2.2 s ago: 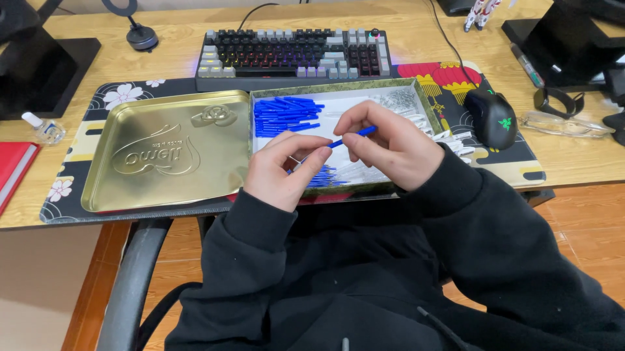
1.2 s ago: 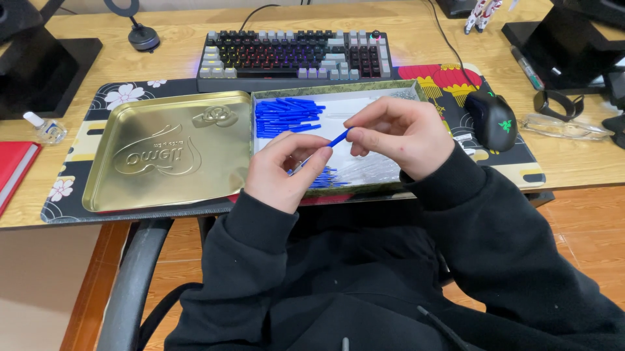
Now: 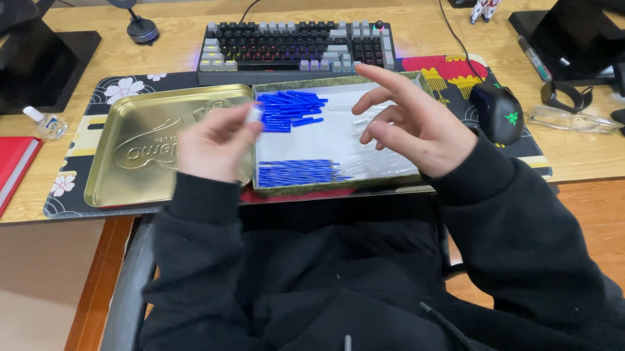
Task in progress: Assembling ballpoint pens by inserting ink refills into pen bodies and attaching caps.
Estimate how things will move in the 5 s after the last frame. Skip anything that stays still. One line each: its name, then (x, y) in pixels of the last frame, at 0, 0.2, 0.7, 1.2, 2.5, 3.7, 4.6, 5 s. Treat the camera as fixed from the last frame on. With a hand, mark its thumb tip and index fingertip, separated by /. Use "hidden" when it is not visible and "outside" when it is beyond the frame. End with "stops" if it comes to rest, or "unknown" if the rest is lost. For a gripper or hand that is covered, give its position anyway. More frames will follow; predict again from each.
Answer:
clear pen body with white clip: (248, 122) (156, 96) (146, 123) (119, 128) (112, 129) (103, 148) stops
blue pen cap: (257, 103) (161, 82) (147, 115) hidden hidden hidden hidden hidden
left hand: (260, 124)/(254, 105) (163, 95)/(158, 86) (144, 128)/(146, 133) (132, 134)/(127, 135) (123, 126)/(115, 122) (249, 122)/(260, 115) (265, 127)/(275, 121) (275, 131)/(282, 123)
right hand: (372, 126)/(359, 69) (378, 123)/(357, 74) (368, 135)/(347, 85) (364, 143)/(340, 98) (372, 148)/(368, 133) (389, 154)/(390, 149) (390, 152)/(387, 148) (389, 139)/(395, 138)

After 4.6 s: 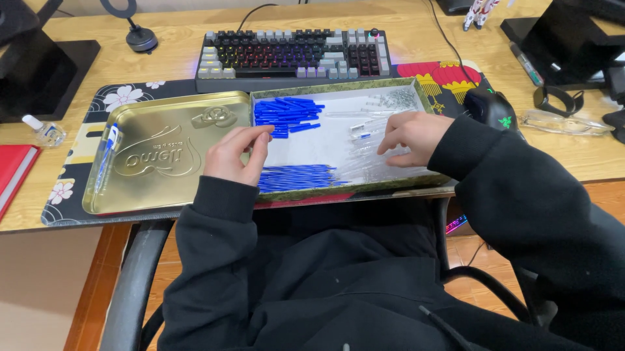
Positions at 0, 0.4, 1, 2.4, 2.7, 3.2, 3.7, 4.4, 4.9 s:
clear pen body with white clip: hidden (392, 145) (327, 116) (277, 139) (269, 144) (210, 114) (288, 147) (294, 148) (286, 145)
small metal spring: hidden hidden hidden hidden hidden (395, 69) (316, 125) (312, 132) hidden
left hand: (264, 135)/(274, 129) (274, 139)/(281, 131) (305, 145)/(309, 127) (251, 119)/(261, 116) (252, 118)/(260, 112) (221, 108)/(219, 91) (310, 140)/(308, 123) (314, 144)/(309, 130) (305, 140)/(299, 132)
right hand: (387, 158)/(384, 154) (385, 146)/(391, 145) (362, 78)/(358, 85) (399, 107)/(397, 102) (400, 105)/(399, 103) (396, 80)/(399, 80) (330, 125)/(320, 117) (320, 130)/(316, 129) (318, 140)/(319, 139)

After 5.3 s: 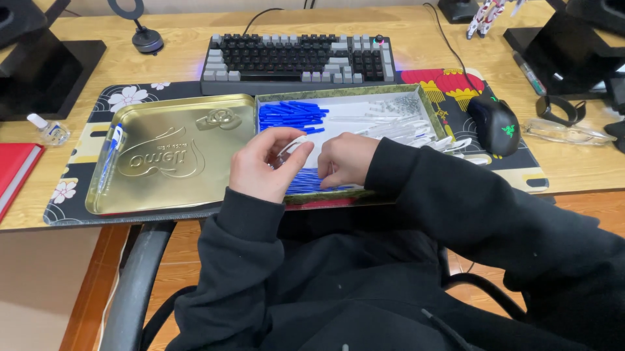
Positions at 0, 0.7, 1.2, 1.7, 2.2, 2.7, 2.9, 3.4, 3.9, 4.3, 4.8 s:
clear pen body with white clip: (290, 148) (281, 149) (281, 157) (289, 152) (284, 150) (268, 145) (269, 145) (265, 145) (276, 149) (296, 163) (304, 170)
blue ink refill: hidden (318, 153) (344, 79) (343, 90) (319, 111) hidden hidden hidden hidden hidden hidden
blue pen cap: hidden hidden hidden hidden hidden hidden hidden (296, 133) (346, 90) (382, 140) (349, 139)
left hand: (308, 144)/(303, 134) (299, 142)/(300, 130) (307, 144)/(308, 142) (308, 140)/(311, 139) (303, 139)/(301, 136) (286, 131)/(289, 129) (287, 131)/(289, 131) (283, 129)/(282, 127) (299, 138)/(299, 134) (324, 147)/(327, 143) (338, 155)/(338, 149)
right hand: (321, 185)/(319, 178) (322, 152)/(319, 148) (326, 111)/(327, 100) (332, 105)/(327, 96) (310, 124)/(309, 140) (302, 144)/(301, 132) (303, 138)/(304, 131) (308, 141)/(297, 131) (346, 100)/(332, 88) (370, 116)/(368, 100) (355, 126)/(354, 117)

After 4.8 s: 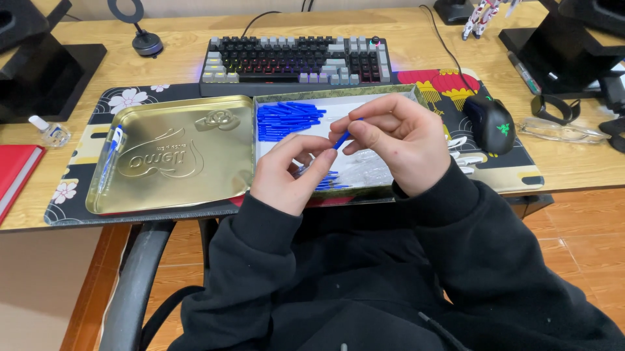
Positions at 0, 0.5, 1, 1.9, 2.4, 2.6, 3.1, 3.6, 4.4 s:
clear pen body with white clip: (301, 168) (296, 162) (301, 157) (291, 113) (243, 98) (157, 113) (119, 150) (136, 149) (124, 137)
blue pen cap: (345, 137) (336, 136) (327, 143) (294, 114) (248, 89) (146, 77) hidden hidden hidden
left hand: (334, 153)/(334, 147) (325, 147)/(325, 139) (328, 146)/(329, 142) (298, 127)/(301, 102) (252, 105)/(230, 71) (145, 86)/(149, 83) (102, 162)/(97, 152) (134, 169)/(127, 175) (143, 152)/(125, 170)
right hand: (351, 123)/(349, 115) (344, 132)/(344, 118) (330, 150)/(326, 139) (340, 154)/(324, 131) (339, 157)/(321, 141) (337, 159)/(319, 149) (330, 169)/(314, 159) (329, 172)/(313, 165) (323, 185)/(308, 179)

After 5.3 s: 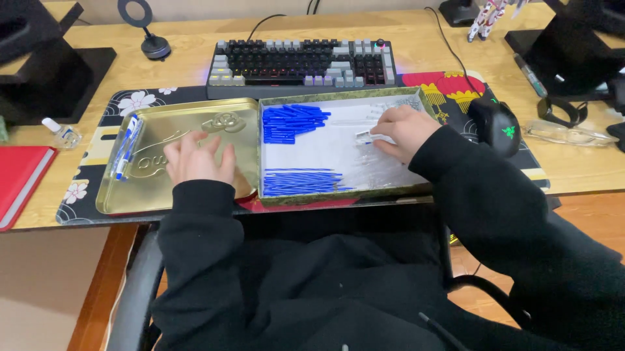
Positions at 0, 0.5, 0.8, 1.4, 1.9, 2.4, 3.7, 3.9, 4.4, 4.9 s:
clear pen body with white clip: (379, 133) (377, 129) (363, 126) (310, 142) (296, 160) (302, 166) (302, 166) (302, 166) (298, 162) (294, 148)
small metal spring: hidden hidden hidden hidden hidden hidden hidden hidden (395, 93) (340, 92)
left hand: (228, 147)/(218, 141) (249, 148)/(242, 141) (283, 138)/(287, 125) (296, 133)/(293, 134) (297, 132)/(294, 133) (305, 139)/(301, 140) (305, 138)/(304, 139) (305, 138)/(305, 138) (298, 136)/(300, 117) (306, 135)/(314, 128)
right hand: (374, 143)/(374, 136) (383, 140)/(379, 135) (362, 128)/(360, 121) (366, 115)/(364, 109) (400, 109)/(400, 104) (401, 98)/(404, 104) (403, 100)/(401, 103) (404, 102)/(403, 104) (402, 91)/(394, 93) (348, 92)/(341, 90)

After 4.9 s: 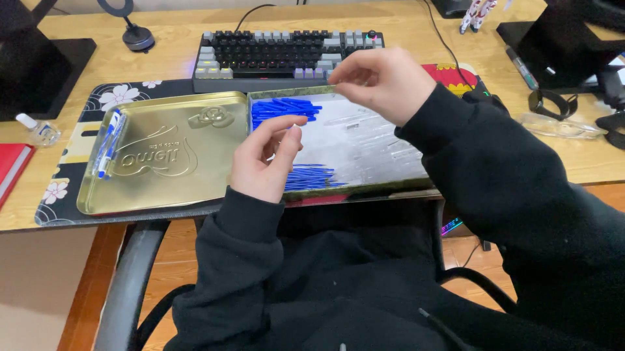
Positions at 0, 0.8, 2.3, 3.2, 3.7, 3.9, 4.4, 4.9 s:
clear pen body with white clip: (285, 144) (282, 140) (280, 147) (271, 145) (271, 138) (266, 137) stops
small metal spring: (332, 85) (300, 124) hidden hidden hidden hidden hidden hidden
blue ink refill: hidden hidden (308, 163) (336, 84) (306, 101) (270, 136) (261, 147) (261, 149)
left hand: (298, 131)/(305, 122) (297, 132)/(294, 122) (300, 133)/(301, 122) (294, 129)/(290, 125) (289, 130)/(284, 117) stops
right hand: (340, 85)/(333, 83) (306, 121)/(303, 120) (309, 159)/(310, 156) (312, 110)/(307, 98) (296, 126)/(293, 119) (294, 129)/(291, 115) (304, 129)/(298, 115) (302, 122)/(299, 114)

